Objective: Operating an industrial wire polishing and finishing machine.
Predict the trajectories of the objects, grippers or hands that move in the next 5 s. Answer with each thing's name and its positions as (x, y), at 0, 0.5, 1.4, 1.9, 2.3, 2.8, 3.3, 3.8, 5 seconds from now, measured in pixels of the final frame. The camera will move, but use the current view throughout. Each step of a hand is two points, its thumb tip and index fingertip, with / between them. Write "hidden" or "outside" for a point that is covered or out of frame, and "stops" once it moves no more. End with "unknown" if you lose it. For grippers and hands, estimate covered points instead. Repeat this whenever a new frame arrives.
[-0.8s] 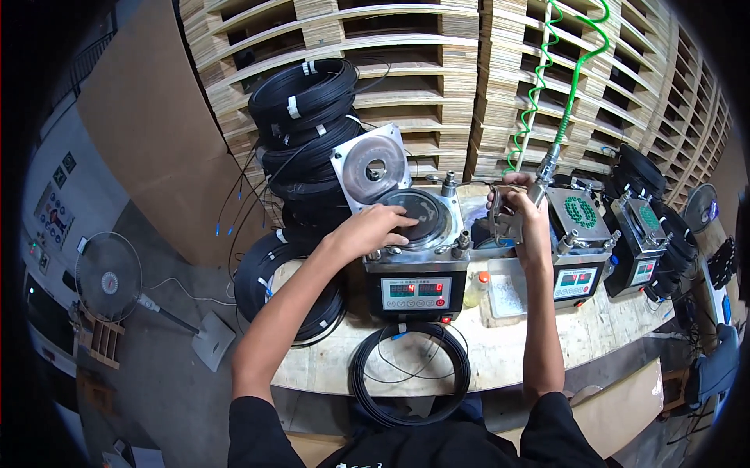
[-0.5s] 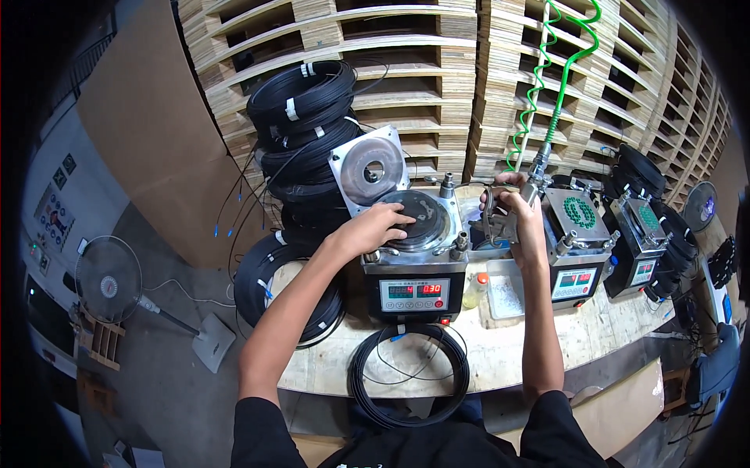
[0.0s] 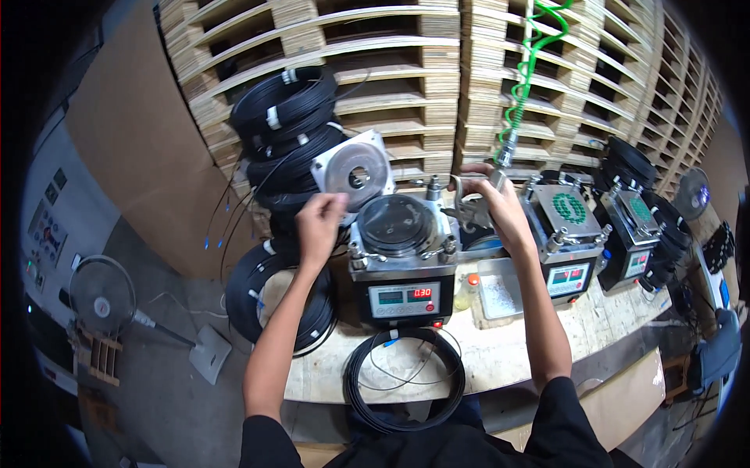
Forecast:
metal spray gun on green coiled hose: (495, 183) (546, 132) (518, 149) stops
square metal polishing fixture plate: (355, 173) (340, 177) (345, 172) (349, 175) (355, 172) (359, 173) (359, 172) (351, 173) (358, 175)
small clear bottle with orange cap: (466, 291) (466, 291) (466, 291) (490, 256) (425, 215) (403, 189) (415, 215) (477, 278) (465, 295)
left hand: (346, 204)/(342, 203) (335, 212)/(334, 219) (338, 207)/(339, 213) (341, 210)/(339, 219) (347, 208)/(345, 219) stops
right hand: (474, 180)/(465, 171) (527, 129)/(539, 133) (494, 256)/(498, 238) (477, 270)/(493, 246) (441, 225)/(430, 198) (423, 190)/(414, 175) (436, 220)/(417, 200) (474, 283)/(484, 250) (328, 136)/(340, 141)

